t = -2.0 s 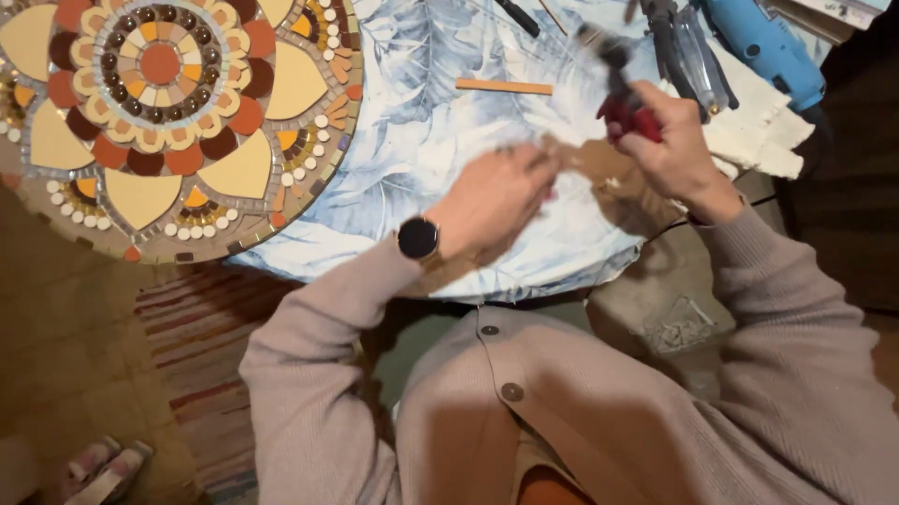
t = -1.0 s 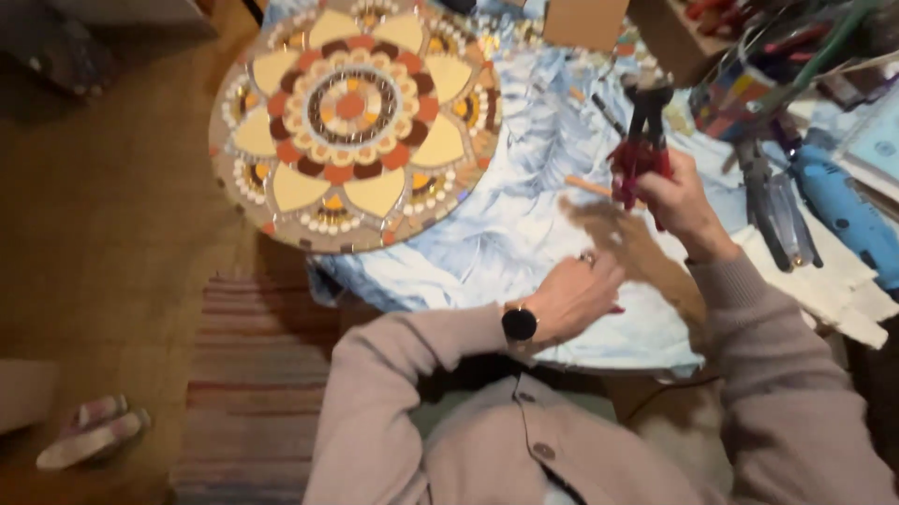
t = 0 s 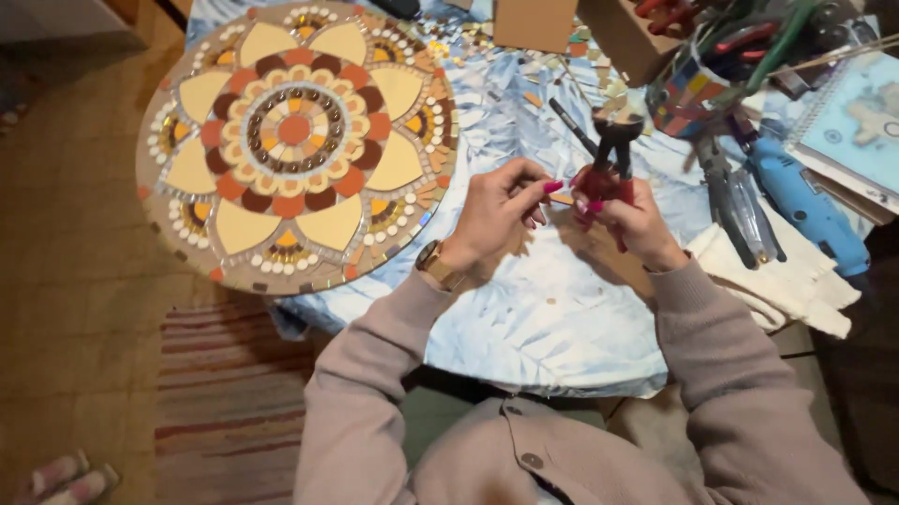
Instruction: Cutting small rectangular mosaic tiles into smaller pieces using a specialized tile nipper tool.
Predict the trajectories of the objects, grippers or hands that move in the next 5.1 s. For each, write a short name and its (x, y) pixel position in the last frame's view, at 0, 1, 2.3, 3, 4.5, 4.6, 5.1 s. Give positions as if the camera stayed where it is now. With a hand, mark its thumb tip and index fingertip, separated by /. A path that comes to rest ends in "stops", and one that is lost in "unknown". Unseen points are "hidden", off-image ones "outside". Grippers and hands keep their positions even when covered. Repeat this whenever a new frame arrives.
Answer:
red-handled tile nippers: (608, 171) (575, 175) (564, 183) (567, 177) (569, 180) (568, 180) (584, 178)
left hand: (548, 182)/(550, 183) (506, 146)/(503, 151) (507, 144)/(498, 151) (514, 144)/(509, 148) (515, 146)/(507, 153) (516, 146)/(507, 153) (526, 153)/(528, 150)
right hand: (584, 199)/(568, 187) (585, 201)/(578, 170) (585, 204)/(572, 169) (587, 205)/(578, 163) (585, 201)/(577, 170) (584, 203)/(577, 171) (603, 201)/(594, 168)

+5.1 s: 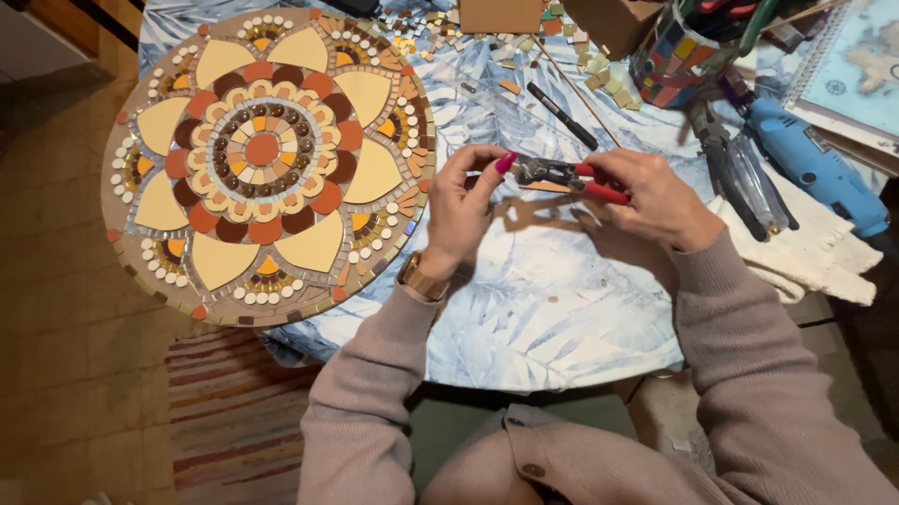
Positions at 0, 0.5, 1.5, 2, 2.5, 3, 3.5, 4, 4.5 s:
red-handled tile nippers: (572, 177) (582, 160) (575, 164) (574, 176) (569, 181) (570, 186) stops
left hand: (506, 160)/(507, 156) (491, 150)/(490, 157) (498, 154)/(504, 153) (502, 154)/(502, 158) (512, 160)/(510, 173) (516, 164)/(513, 180) (516, 166)/(514, 180) (492, 154)/(510, 168) (512, 175)/(509, 200)
right hand: (595, 199)/(581, 165) (611, 197)/(590, 146) (600, 193)/(589, 154) (605, 200)/(587, 165) (600, 207)/(583, 168) (603, 213)/(579, 168) (604, 211)/(579, 168) (601, 208)/(582, 171) (598, 213)/(581, 178)

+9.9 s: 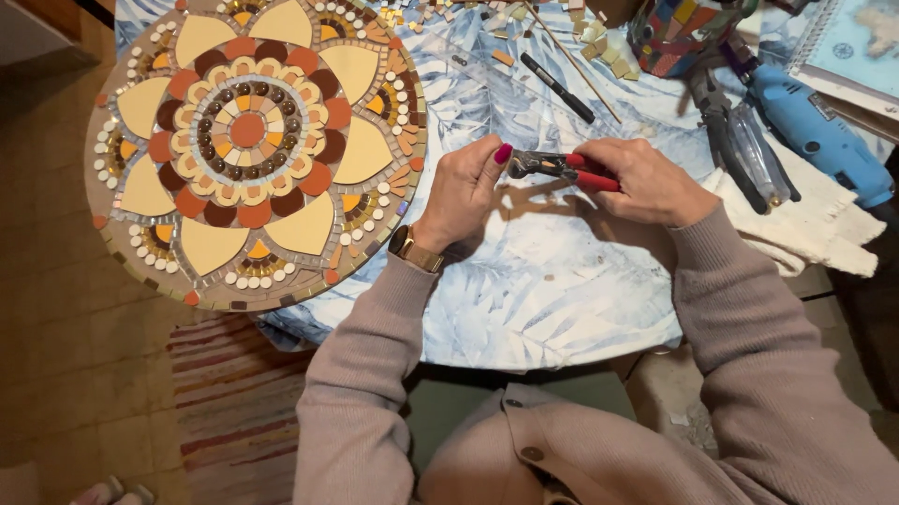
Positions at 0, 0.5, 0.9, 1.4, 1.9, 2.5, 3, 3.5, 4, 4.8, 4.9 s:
left hand: (504, 146)/(499, 173) (504, 150)/(498, 178) (506, 150)/(499, 178) (505, 148)/(500, 174) (508, 160)/(501, 180) (505, 173)/(505, 186) (505, 173)/(500, 187) (502, 151)/(510, 178) (498, 154)/(496, 179) (500, 157)/(501, 183) (506, 160)/(504, 180)

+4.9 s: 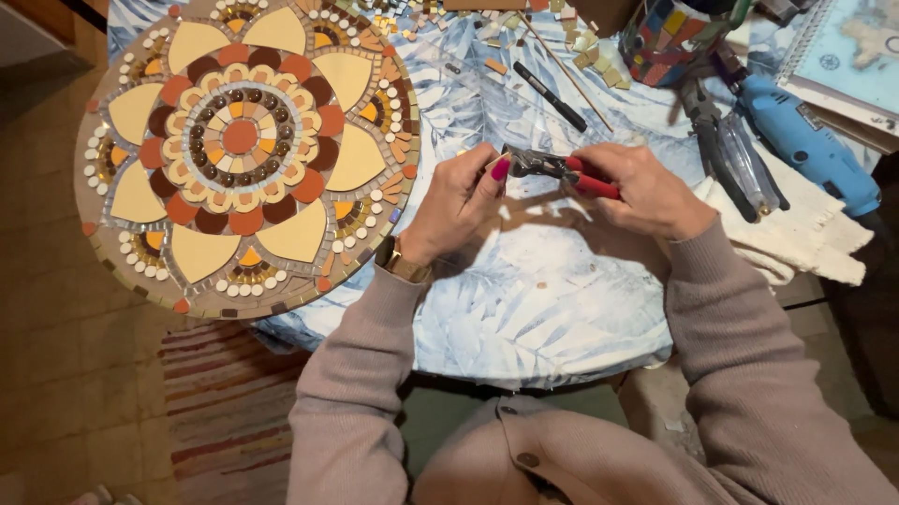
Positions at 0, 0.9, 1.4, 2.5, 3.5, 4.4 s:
small tan tile piece: (506, 159) hidden hidden hidden (487, 158) (491, 159)

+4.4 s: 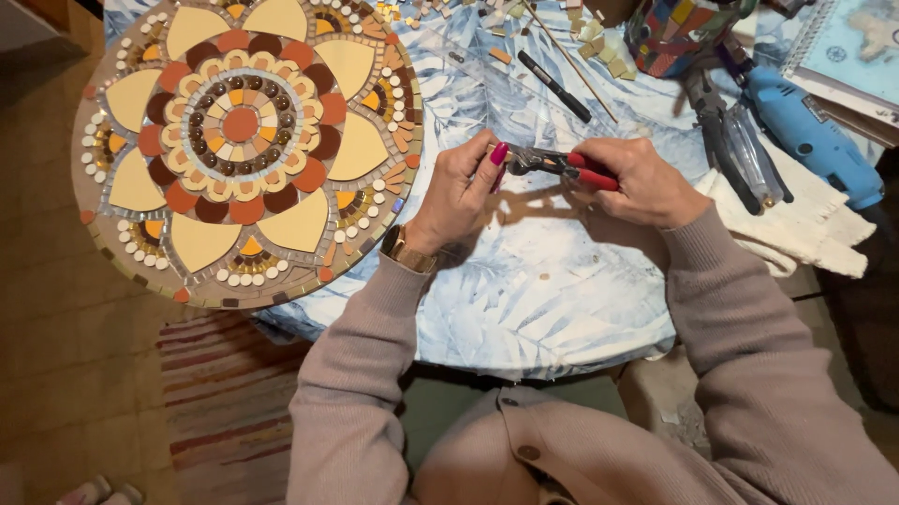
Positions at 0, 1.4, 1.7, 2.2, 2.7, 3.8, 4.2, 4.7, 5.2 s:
small tan tile piece: (494, 149) (493, 149) (503, 155) (502, 169) hidden hidden hidden hidden hidden
left hand: (502, 148)/(503, 172) (501, 148)/(503, 173) (498, 146)/(501, 177) (497, 157)/(488, 181) stops
right hand: (579, 186)/(569, 158) (590, 192)/(566, 163) (584, 191)/(565, 163) (585, 197)/(563, 161) stops

